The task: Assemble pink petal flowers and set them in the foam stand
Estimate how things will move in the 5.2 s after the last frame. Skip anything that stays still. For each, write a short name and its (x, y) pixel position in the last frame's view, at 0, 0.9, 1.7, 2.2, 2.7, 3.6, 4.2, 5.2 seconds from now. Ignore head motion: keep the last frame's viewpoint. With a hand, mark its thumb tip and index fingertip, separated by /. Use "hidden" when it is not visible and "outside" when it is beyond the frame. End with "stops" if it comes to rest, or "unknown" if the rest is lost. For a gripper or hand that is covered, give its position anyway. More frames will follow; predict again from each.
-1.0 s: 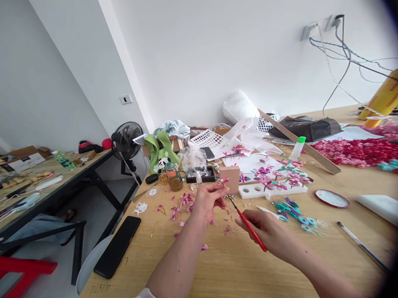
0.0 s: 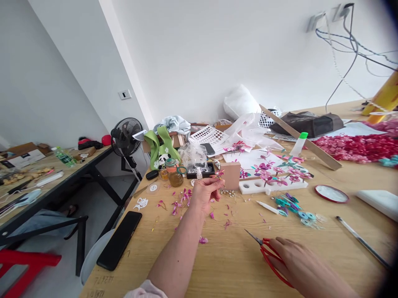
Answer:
red-handled scissors: (270, 252) (295, 266) (296, 270) stops
pink petal flower with pearl: (220, 175) (260, 220) outside (236, 286) (195, 267) (191, 274) (224, 293) outside
left hand: (226, 182)/(222, 182) (271, 236)/(261, 232) outside outside (205, 284)/(205, 278) (202, 290)/(203, 287) outside/(228, 297) outside
right hand: (266, 250)/(271, 260) (306, 274)/(303, 278) outside/(312, 295) outside/(242, 297) outside outside/(255, 270) outside outside

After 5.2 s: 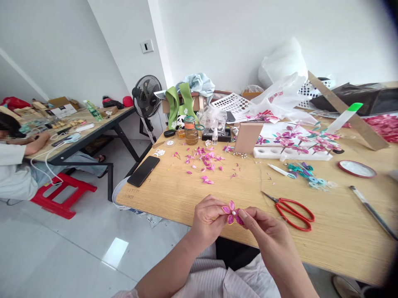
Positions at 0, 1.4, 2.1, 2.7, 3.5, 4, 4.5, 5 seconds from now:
pink petal flower with pearl: (233, 213) (233, 224) (234, 226) (234, 226) (240, 237) (242, 247) (243, 252) (230, 219)
left hand: (233, 214)/(239, 214) (233, 223)/(237, 227) (232, 224)/(242, 228) (233, 225)/(244, 228) (240, 238)/(242, 243) (241, 245)/(242, 251) unknown
right hand: (239, 212)/(238, 224) (238, 220)/(238, 232) (236, 222)/(241, 238) (236, 223)/(249, 243) (237, 227)/(243, 239) (238, 231)/(234, 237) (235, 238)/(242, 248) (246, 220)/(245, 237)

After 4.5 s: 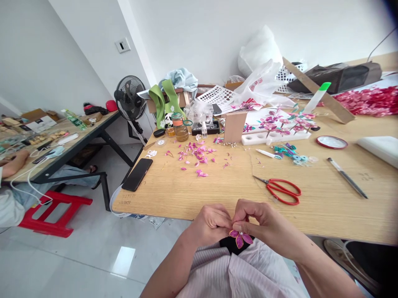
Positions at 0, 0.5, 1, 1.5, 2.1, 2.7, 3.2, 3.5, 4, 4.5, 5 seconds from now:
pink petal flower with pearl: (241, 234) (225, 207) (229, 209) (229, 212) (233, 219) (241, 239) (229, 212) (230, 211) (230, 213) (239, 204) (245, 154)
right hand: (232, 223)/(239, 231) (240, 205)/(241, 221) (230, 215)/(237, 233) (233, 213)/(237, 229) (239, 208)/(237, 219) (230, 221)/(240, 231) (243, 206)/(244, 222) (230, 220)/(236, 234) (236, 211)/(236, 226) (246, 201)/(247, 219) (295, 177)/(293, 197)

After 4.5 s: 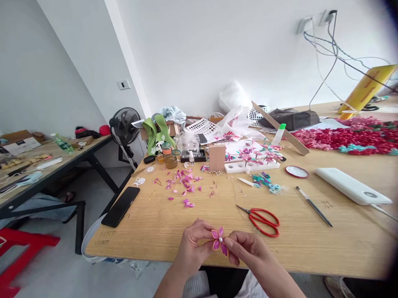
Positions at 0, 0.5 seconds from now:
pink petal flower with pearl: (220, 240) (225, 186)
left hand: (222, 245)/(224, 241) (231, 191)/(230, 193)
right hand: (224, 236)/(229, 257) (265, 210)/(267, 229)

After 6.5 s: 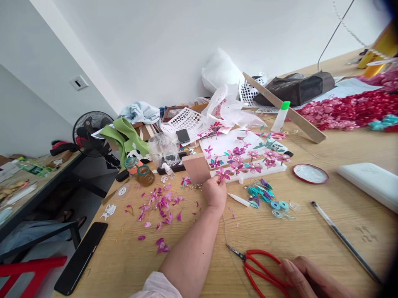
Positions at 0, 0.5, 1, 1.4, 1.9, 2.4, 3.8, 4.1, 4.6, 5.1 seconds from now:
pink petal flower with pearl: hidden hidden hidden hidden hidden (241, 160) (263, 163) (309, 200) outside outside
left hand: (223, 179)/(225, 182) (224, 179)/(224, 179) (219, 182)/(215, 169) (219, 182)/(211, 167) (247, 193)/(246, 193) (251, 197)/(241, 179) (263, 204)/(257, 191) (266, 212)/(262, 213) outside outside

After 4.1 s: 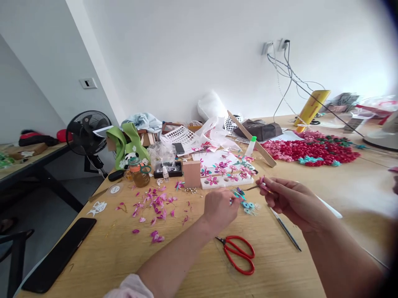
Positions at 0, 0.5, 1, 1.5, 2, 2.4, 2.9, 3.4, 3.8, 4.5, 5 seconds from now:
pink petal flower with pearl: (261, 184) (206, 258) (183, 280) (182, 296) outside outside outside outside (193, 297) (192, 279) (197, 236)
left hand: (241, 200)/(238, 202) (209, 256)/(207, 247) (183, 286)/(189, 281) outside outside outside outside outside outside/(201, 293) (196, 285)/(199, 283) (200, 242)/(201, 247)
right hand: (261, 181)/(259, 188) (205, 255)/(208, 266) (191, 278)/(194, 292) (188, 289)/outside outside outside outside (205, 297)/outside (208, 289)/(206, 292) (209, 277)/(206, 281) (227, 209)/(227, 212)

